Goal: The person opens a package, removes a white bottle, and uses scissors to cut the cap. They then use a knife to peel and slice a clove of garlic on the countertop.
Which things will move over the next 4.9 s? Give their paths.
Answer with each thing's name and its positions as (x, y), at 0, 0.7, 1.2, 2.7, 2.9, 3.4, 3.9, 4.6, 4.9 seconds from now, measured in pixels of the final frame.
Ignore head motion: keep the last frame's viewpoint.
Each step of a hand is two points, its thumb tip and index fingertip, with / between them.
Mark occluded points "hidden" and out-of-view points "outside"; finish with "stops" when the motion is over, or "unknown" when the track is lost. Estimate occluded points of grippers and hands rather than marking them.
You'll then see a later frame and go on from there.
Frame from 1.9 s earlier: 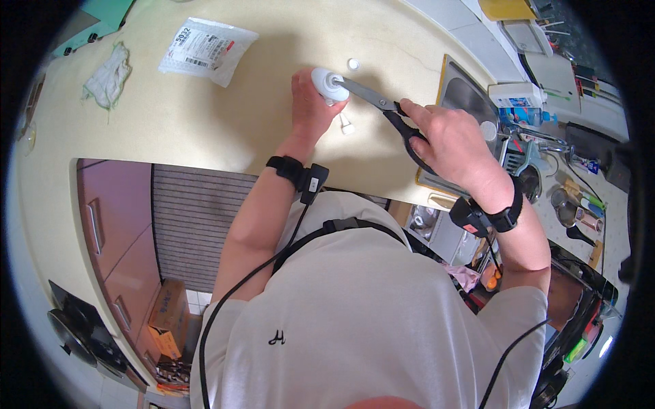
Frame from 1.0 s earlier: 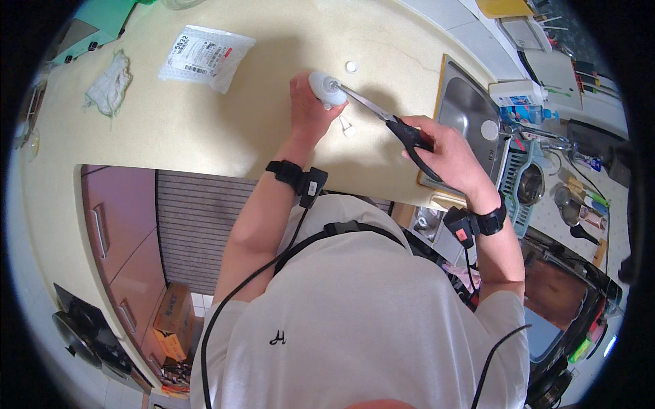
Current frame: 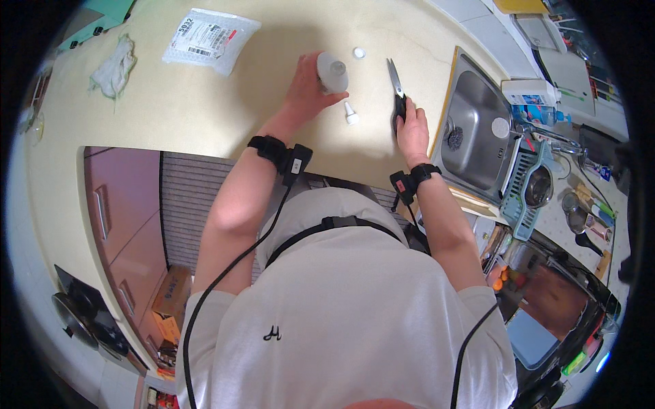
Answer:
white pointed nozzle cap: (350, 113) (386, 95) (467, 109) (342, 65) (343, 64) (364, 69) (387, 98) (396, 136) (401, 131)
left hand: (344, 95)/(323, 54) (344, 94)/(323, 52) (337, 91)/(316, 50) (351, 94)/(331, 52) (352, 93)/(332, 52) (349, 90)/(325, 45) (376, 108)/(377, 92) (393, 144)/(390, 129) (393, 133)/(392, 123)
right hand: (400, 119)/(409, 100) (383, 97)/(379, 95) (478, 112)/(460, 97) (348, 70)/(351, 62) (349, 70)/(351, 63) (370, 75)/(368, 65) (390, 106)/(386, 95) (393, 146)/(406, 137) (395, 141)/(412, 137)

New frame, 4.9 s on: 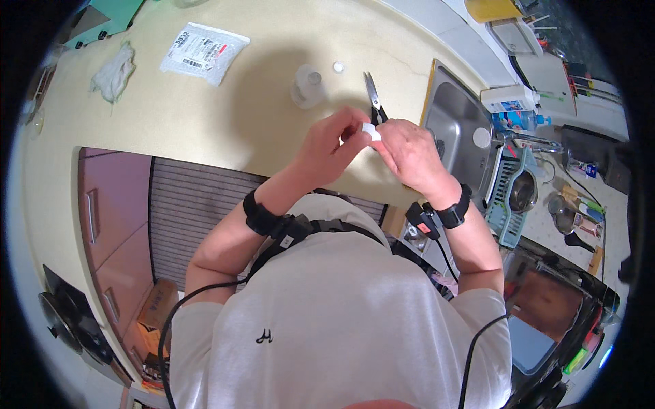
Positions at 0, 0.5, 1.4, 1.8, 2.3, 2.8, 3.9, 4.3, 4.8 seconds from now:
white pointed nozzle cap: (372, 132) (384, 128) (421, 139) (420, 139) (413, 135) (363, 156) (328, 143) stops
small white screw cap: (338, 67) (338, 67) (338, 67) (338, 67) (338, 67) hidden hidden (337, 61) (320, 77)
left hand: (365, 135)/(364, 127) (370, 117)/(389, 119) (413, 148)/(420, 130) (411, 149)/(419, 131) (406, 144)/(411, 127) (356, 163)/(355, 150) (313, 141)/(296, 116) (332, 107)/(310, 63) (333, 104)/(318, 67)
right hand: (368, 144)/(385, 140) (382, 135)/(386, 127) (414, 139)/(409, 127) (413, 139)/(408, 128) (404, 137)/(402, 128) (367, 163)/(368, 157) (338, 77)/(333, 69) (337, 74)/(332, 54) (328, 89)/(332, 78)

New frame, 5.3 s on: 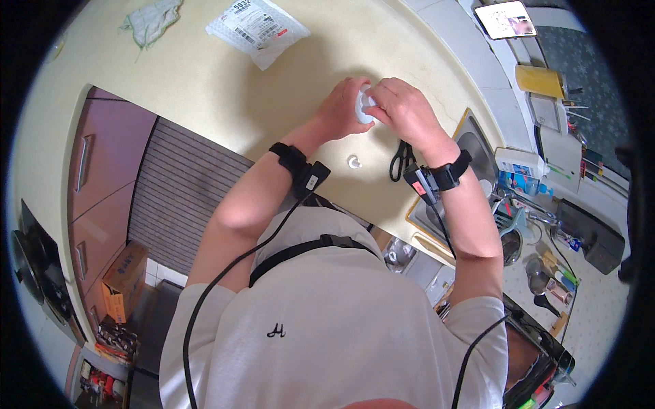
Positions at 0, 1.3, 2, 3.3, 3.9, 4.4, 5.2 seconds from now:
small white plastic bottle: (362, 104) (365, 104) (365, 104) (358, 107) (360, 106) (369, 76) (384, 22)
small white screw cap: (370, 102) (371, 101) (370, 102) hidden hidden (388, 62) (397, 12)
left hand: (370, 123)/(367, 82) (372, 123)/(369, 81) (372, 119)/(369, 82) (362, 120)/(362, 84) (366, 121)/(362, 85) (320, 144)/(307, 98) (289, 165)/(289, 138)
right hand: (373, 111)/(373, 97) (377, 111)/(382, 94) (365, 109)/(373, 92) (365, 112)/(371, 99) (360, 109)/(372, 98) (385, 69)/(399, 67) (410, 36)/(424, 35)

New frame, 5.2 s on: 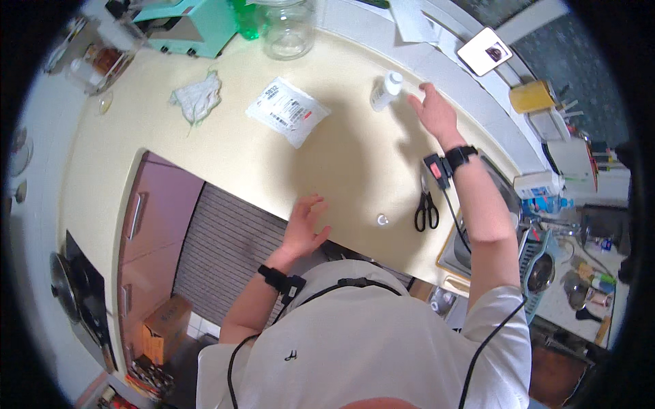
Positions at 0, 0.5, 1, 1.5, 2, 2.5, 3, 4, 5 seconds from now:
white pointed nozzle cap: (382, 219) (382, 219) (374, 217) (379, 222) (394, 233) (434, 268) (422, 293) (421, 327) (448, 302)
left hand: (326, 227)/(324, 204) (349, 221)/(359, 203) (354, 215)/(365, 201) (357, 216)/(363, 208) (371, 224)/(373, 217) (419, 254)/(409, 249) (407, 281)/(403, 275) (404, 317)/(395, 315) (431, 296)/(421, 296)
right hand: (409, 99)/(421, 93) (468, 247)/(470, 248) (465, 283)/(466, 282) (478, 288)/(479, 288) (476, 290)/(476, 288) (460, 310)/(459, 310) (431, 353)/(430, 354) (531, 306)/(537, 301) (580, 261)/(593, 254)

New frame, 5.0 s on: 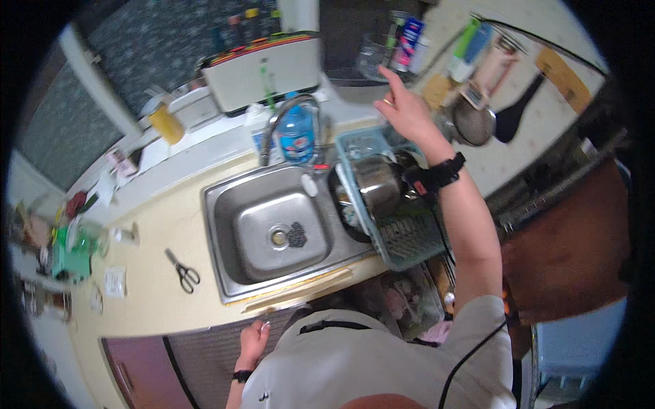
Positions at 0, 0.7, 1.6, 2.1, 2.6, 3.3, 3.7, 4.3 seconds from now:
white pointed nozzle cap: (265, 325) (261, 342) (241, 352) (223, 342) (220, 331) (187, 307) stops
knife with green-tipped dark handle: (275, 22) (275, 22) (298, 23) hidden hidden (141, 311) stops
left hand: (268, 327)/(264, 331) (264, 340)/(264, 345) (242, 353)/(244, 357) (227, 344)/(229, 342) (226, 329)/(223, 324) (196, 307)/(192, 303) stops
right hand: (377, 105)/(383, 69) (259, 115)/(248, 94) (291, 14)/(305, 16) unknown

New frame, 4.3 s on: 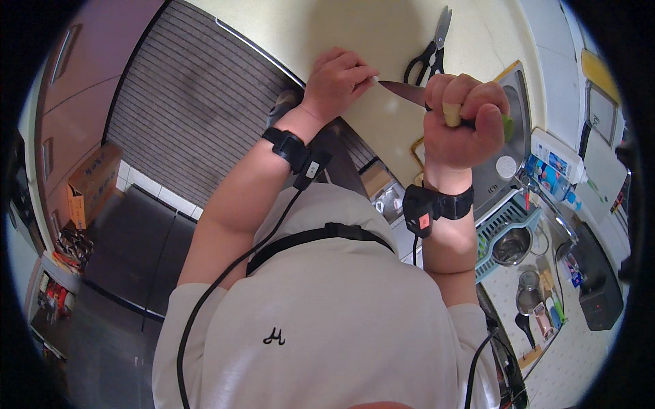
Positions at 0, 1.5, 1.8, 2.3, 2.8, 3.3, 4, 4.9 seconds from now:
white pointed nozzle cap: (372, 79) (372, 78) (369, 78) (370, 77) (370, 77) (370, 77) (370, 77) (328, 104)
knife with green-tipped dark handle: (435, 100) (431, 95) (438, 98) (472, 112) (436, 99) (439, 99) (438, 99) (398, 114)
left hand: (368, 81)/(373, 75) (368, 82)/(373, 76) (364, 85)/(378, 70) (484, 135)/(509, 110) (491, 130)/(506, 121) (493, 126)/(503, 115) (491, 116)/(502, 104) (482, 131)/(490, 110)
right hand: (475, 105)/(466, 117) (464, 100)/(459, 106) (464, 100)/(459, 105) (447, 79)/(445, 89) (445, 92)/(443, 103) (443, 95)/(442, 105) (445, 97)/(444, 108) (426, 111)/(426, 124)

